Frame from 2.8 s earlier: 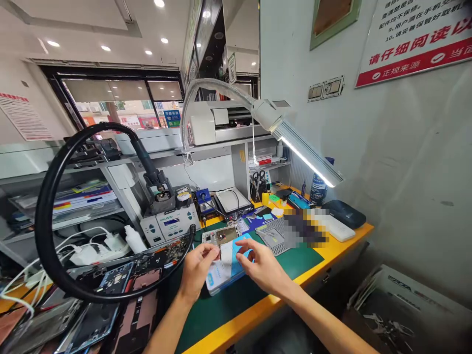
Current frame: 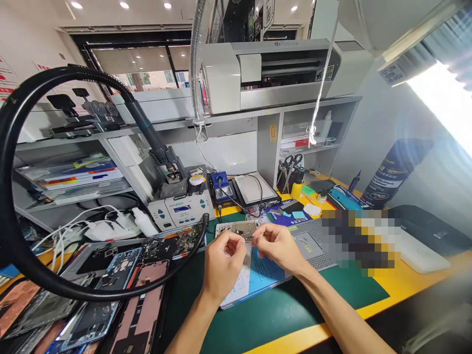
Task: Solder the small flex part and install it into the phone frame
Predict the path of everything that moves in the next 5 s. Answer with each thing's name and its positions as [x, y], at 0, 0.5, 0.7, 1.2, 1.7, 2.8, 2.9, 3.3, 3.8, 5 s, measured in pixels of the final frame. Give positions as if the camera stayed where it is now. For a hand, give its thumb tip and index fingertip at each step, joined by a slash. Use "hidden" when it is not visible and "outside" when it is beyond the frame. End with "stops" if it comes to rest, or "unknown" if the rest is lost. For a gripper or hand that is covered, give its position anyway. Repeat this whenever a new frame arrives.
left hand: [243, 241]/[244, 248] [247, 242]/[249, 249] [248, 243]/[250, 250] [253, 240]/[249, 249] [252, 240]/[248, 248] [247, 249]/[244, 254] [247, 250]/[244, 254] [249, 247]/[244, 253] [253, 242]/[250, 249] [246, 245]/[252, 249]
right hand: [256, 243]/[255, 240] [250, 247]/[251, 243] [251, 246]/[254, 244] [250, 246]/[254, 246] [250, 246]/[254, 246] [248, 246]/[254, 251] [248, 247]/[255, 252] [249, 248]/[252, 249] [249, 245]/[248, 243] [250, 247]/[249, 244]

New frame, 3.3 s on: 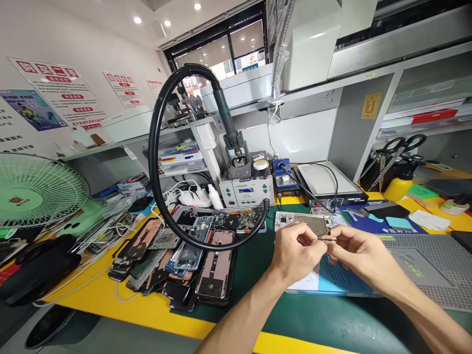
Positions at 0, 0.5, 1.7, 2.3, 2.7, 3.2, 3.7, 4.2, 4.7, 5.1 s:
left hand: [322, 243]/[316, 248] [329, 239]/[325, 246] [320, 240]/[328, 247] [316, 237]/[323, 240] [323, 241]/[333, 243] [324, 243]/[338, 243] [324, 243]/[337, 242] [323, 243]/[336, 242] [324, 243]/[336, 243] [325, 240]/[331, 242]

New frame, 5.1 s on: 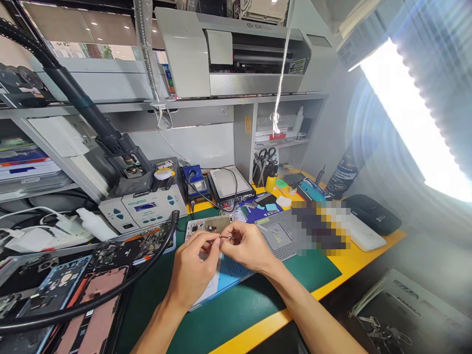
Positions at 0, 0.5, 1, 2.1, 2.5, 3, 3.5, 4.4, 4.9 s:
small black flex cable: [224, 237] [225, 237] [225, 238] [224, 239] [267, 224] [283, 232] [283, 233] [287, 235] [293, 253]
white phone frame: [208, 226] [208, 226] [208, 226] [208, 226] [208, 226] [212, 231] [217, 227] [201, 238] [251, 263]
left hand: [218, 240]/[224, 240] [219, 241]/[224, 242] [219, 242]/[225, 243] [214, 234]/[215, 240] [195, 227]/[195, 224] [204, 229]/[201, 219] [216, 234]/[214, 226] [199, 247]/[202, 230] [229, 293]/[236, 236]
right hand: [222, 245]/[223, 243] [223, 245]/[225, 242] [223, 247]/[224, 243] [224, 247]/[222, 246] [267, 221]/[265, 225] [285, 236]/[280, 237] [284, 237]/[279, 240] [288, 239]/[283, 243] [298, 256]/[283, 251]

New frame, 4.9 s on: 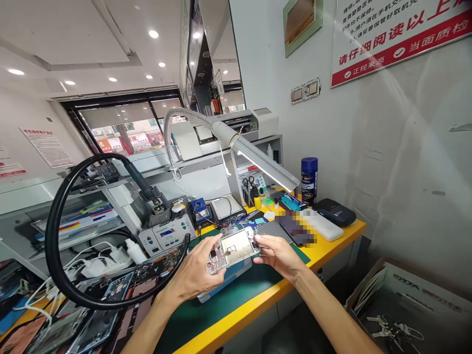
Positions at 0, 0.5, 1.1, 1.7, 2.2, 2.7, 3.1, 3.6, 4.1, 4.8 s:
small black flex cable: [254, 237] [254, 239] [246, 224] [213, 243] [210, 245] [205, 241] [195, 240] [205, 240] [207, 231] [207, 231]
white phone frame: [233, 249] [231, 248] [223, 242] [209, 234] [200, 232] [203, 235] [201, 238] [206, 242] [199, 240] [210, 251]
left hand: [221, 268]/[223, 234] [218, 268]/[208, 236] [211, 241]/[217, 241] [198, 239]/[203, 233] [188, 237]/[191, 232] [191, 238]/[195, 232] [191, 237]/[197, 231] [196, 239]/[202, 236] [194, 241]/[195, 234] [207, 238]/[216, 239]
right hand: [255, 236]/[251, 238] [252, 237]/[250, 237] [247, 222]/[245, 223] [213, 245]/[217, 247] [208, 247]/[217, 246] [204, 240]/[213, 238] [193, 240]/[202, 241] [204, 239]/[206, 242] [208, 230]/[210, 233] [208, 228]/[212, 231]

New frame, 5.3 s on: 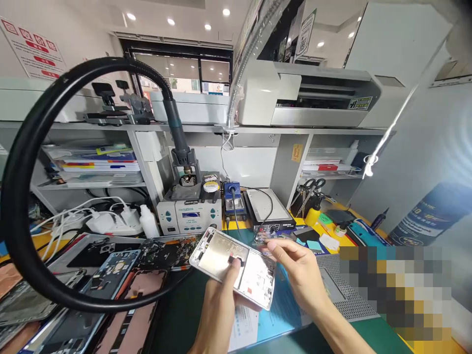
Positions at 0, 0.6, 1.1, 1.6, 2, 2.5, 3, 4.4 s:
small black flex cable: [263, 244] [262, 244] [265, 247] [262, 247] [259, 249] [258, 252] [258, 252] [254, 256]
left hand: [242, 258]/[241, 254] [239, 260]/[223, 250] [242, 261]/[224, 251] unknown
right hand: [268, 244]/[263, 245] [273, 246]/[269, 245] [274, 250]/[270, 249] [274, 256]/[270, 256] [273, 258]/[266, 257] [269, 259]/[265, 263] [271, 262]/[267, 263] [268, 268]/[263, 269]

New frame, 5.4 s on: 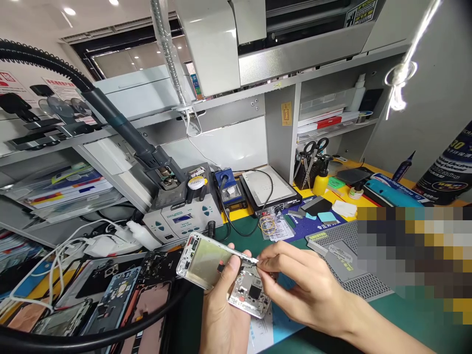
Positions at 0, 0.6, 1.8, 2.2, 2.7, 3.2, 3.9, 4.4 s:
white phone frame: [225, 273] [221, 272] [223, 272] [222, 269] [223, 271] [226, 269] [226, 253] [226, 252]
left hand: [234, 255]/[231, 249] [230, 254]/[230, 247] [231, 255]/[228, 246] [229, 253]/[231, 243] [237, 255]/[236, 252] [242, 262]/[240, 247] [245, 264]/[242, 250] [248, 258]/[249, 253]
right hand: [264, 274]/[261, 277] [263, 271]/[260, 278] [264, 273]/[263, 280] [262, 272]/[261, 276] [263, 273]/[264, 276] [262, 266]/[265, 267] [251, 260]/[261, 267] [251, 264]/[262, 274]

